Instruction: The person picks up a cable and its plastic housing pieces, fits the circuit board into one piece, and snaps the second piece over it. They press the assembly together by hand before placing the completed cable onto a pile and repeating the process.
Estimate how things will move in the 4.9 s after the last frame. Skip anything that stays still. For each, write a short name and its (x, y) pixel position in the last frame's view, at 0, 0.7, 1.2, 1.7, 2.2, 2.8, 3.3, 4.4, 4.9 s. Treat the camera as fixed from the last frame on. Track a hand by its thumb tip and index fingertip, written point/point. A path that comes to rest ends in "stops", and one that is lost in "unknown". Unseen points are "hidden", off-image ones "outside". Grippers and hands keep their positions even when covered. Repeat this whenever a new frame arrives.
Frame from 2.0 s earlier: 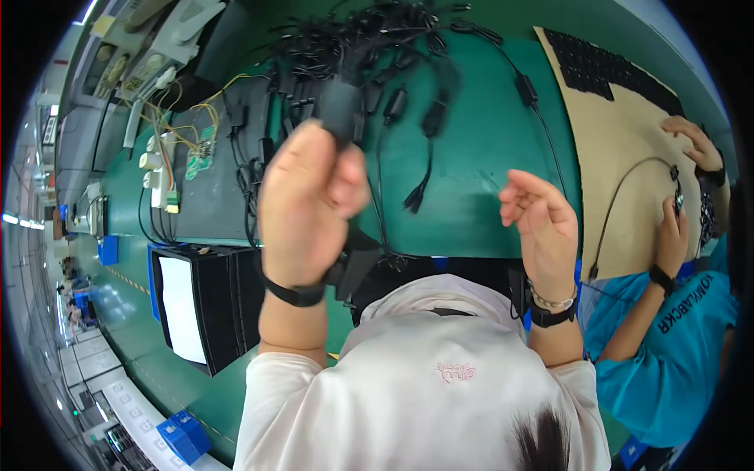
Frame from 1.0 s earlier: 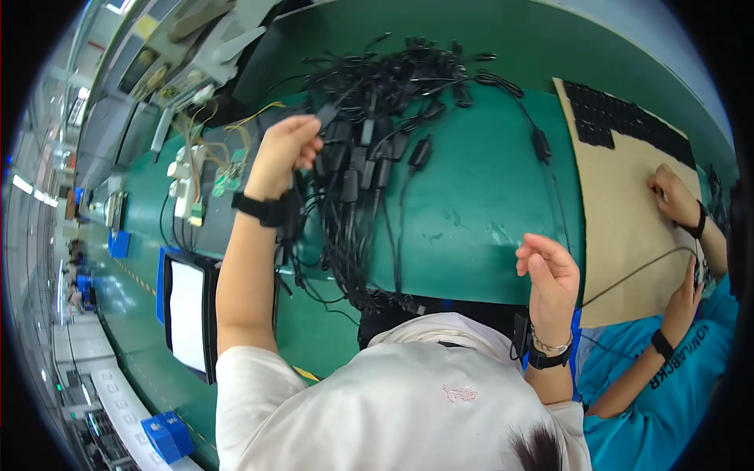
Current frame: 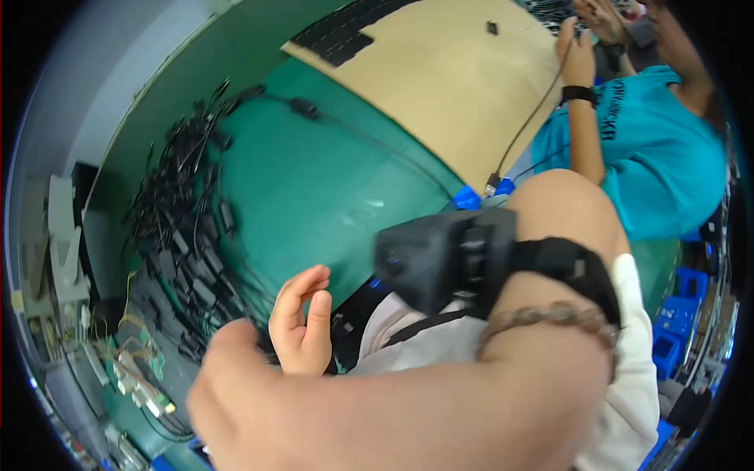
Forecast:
left hand: (336, 286)/(334, 262) (350, 288)/(347, 277) (344, 267)/(343, 261) (341, 274)/(337, 265) (342, 267)/(341, 263) (344, 270)/(340, 264) (352, 280)/(351, 273) (319, 287)/(326, 278) (318, 285)/(327, 277)
right hand: (342, 401)/(315, 364) outside (552, 33)/(552, 29) (562, 22)/(560, 20) (583, 6)/(583, 5) unknown

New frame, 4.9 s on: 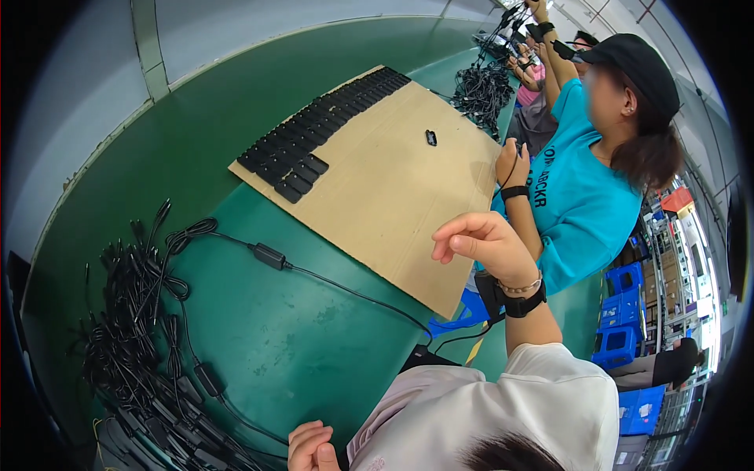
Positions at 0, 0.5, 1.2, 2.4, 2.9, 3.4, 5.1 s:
black cable with inline housing: (270, 256) (270, 256) (270, 256) (270, 256) (259, 268) (194, 327) (235, 332)
left hand: (329, 442)/(331, 432) (326, 444)/(330, 434) (329, 441)/(330, 431) (366, 410)/(364, 400) (353, 314)/(334, 306) (236, 373)/(224, 364) (275, 313)/(303, 288)

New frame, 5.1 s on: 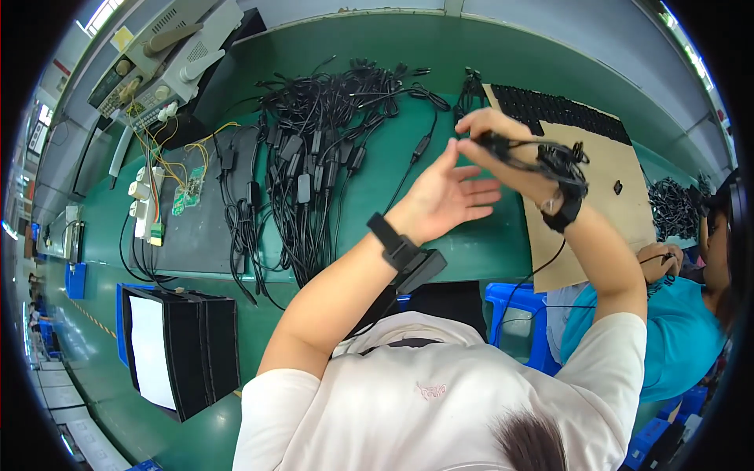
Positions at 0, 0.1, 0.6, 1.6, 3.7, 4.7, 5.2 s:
bundle of black cables with circuit boards: (497, 146) (488, 184) (478, 189) (472, 201) hidden (467, 185) (467, 185)
left hand: (467, 145)/(486, 164) (472, 134)/(499, 151) (482, 153)/(487, 161) (490, 171)/(481, 163) (488, 287)/(529, 342) (495, 250)/(489, 218) (486, 250)/(479, 218)
right hand: (470, 141)/(479, 130) (471, 177)/(471, 164) (477, 238)/(500, 180) (530, 281)/(537, 253) unknown

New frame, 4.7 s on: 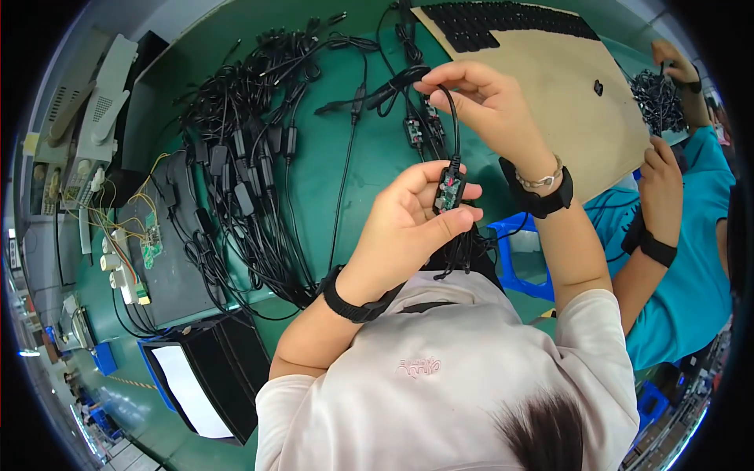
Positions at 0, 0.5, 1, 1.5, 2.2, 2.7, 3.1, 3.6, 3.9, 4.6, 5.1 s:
black cable with circuit board: (448, 191) (443, 191) (452, 182) (452, 185) (450, 190) (466, 211) (475, 227) (477, 224) (471, 203) (401, 166) (397, 164)
left hand: (474, 209)/(458, 168) (464, 208)/(445, 169) (471, 213)/(446, 156) (471, 214)/(446, 158) (470, 219)/(444, 160) (476, 240)/(461, 184) (484, 255)/(473, 204) (488, 249)/(481, 207) (483, 216)/(484, 186) (379, 145)/(405, 127) (380, 144)/(400, 127)
right hand: (440, 96)/(429, 78) (461, 98)/(435, 74) (457, 146)/(439, 110) (457, 144)/(439, 113) (457, 146)/(437, 118) (450, 108)/(429, 79) (434, 133)/(417, 105) (454, 111)/(434, 85) (460, 91)/(444, 66) (481, 29)/(491, 33) (490, 31)/(498, 36)

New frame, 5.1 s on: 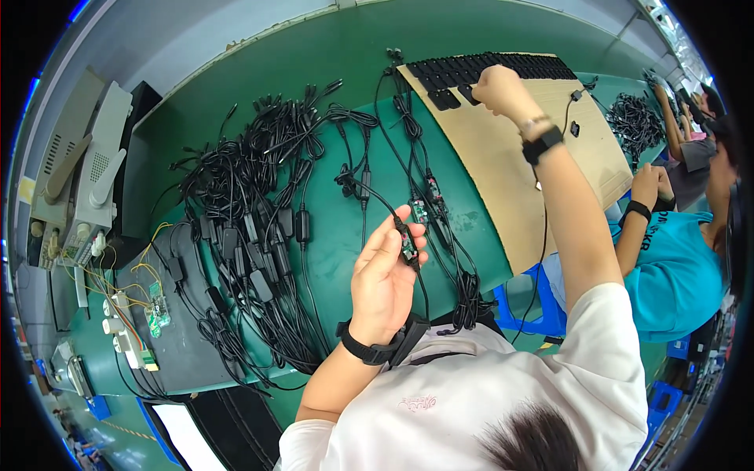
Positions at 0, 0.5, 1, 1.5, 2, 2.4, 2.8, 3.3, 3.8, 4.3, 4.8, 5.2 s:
black cable with circuit board: (408, 245) (432, 244) (436, 242) (442, 254) (450, 260) (451, 264) (451, 266) (453, 267) (452, 265) (448, 253) (442, 251) (442, 244)
black plastic housing cover: (470, 94) (456, 226) (445, 241) (453, 255) (460, 260) (460, 263) (460, 266) (461, 266) (458, 264) (453, 253) (448, 248) (453, 241)
left hand: (392, 229)/(407, 207) (418, 235)/(425, 210) (440, 252)/(429, 220) (449, 269)/(429, 232) (460, 281)/(439, 236) (464, 288)/(444, 244) (464, 290)/(443, 246) (466, 291)/(446, 246) (464, 279)/(444, 241) (452, 251)/(436, 227) (445, 246)/(435, 223) (449, 256)/(435, 217)
right hand: (478, 92)/(485, 96) (470, 232)/(478, 230) (459, 261)/(467, 249) (458, 277)/(463, 252) (462, 287)/(467, 256) (464, 289)/(468, 259) (462, 292)/(468, 264) (465, 293)/(469, 265) (467, 293)/(467, 262) (466, 261)/(462, 250) (457, 258)/(457, 248) (454, 258)/(446, 220)

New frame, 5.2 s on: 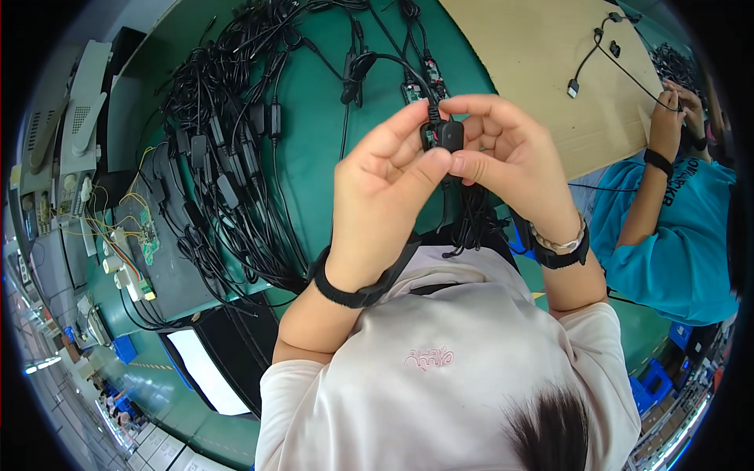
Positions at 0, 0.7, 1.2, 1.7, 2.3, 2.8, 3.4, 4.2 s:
black cable with circuit board: (436, 139) (440, 164) (442, 166) (443, 160) (449, 166) (447, 159) (473, 76) (432, 76)
black plastic housing cover: (451, 137) (451, 165) (450, 166) (450, 159) (454, 166) (449, 160) (476, 76) (435, 76)
left hand: (442, 154)/(427, 105) (438, 183)/(419, 123) (446, 187)/(427, 123) (444, 180)/(424, 125) (453, 186)/(444, 132) (444, 173)/(436, 136) (411, 158)/(457, 163) (406, 162)/(409, 121)
right hand: (451, 159)/(444, 110) (447, 205)/(452, 138) (447, 211)/(452, 138) (449, 208)/(449, 134) (436, 193)/(456, 144) (453, 185)/(448, 137) (493, 48)/(482, 54) (447, 77)/(422, 59)

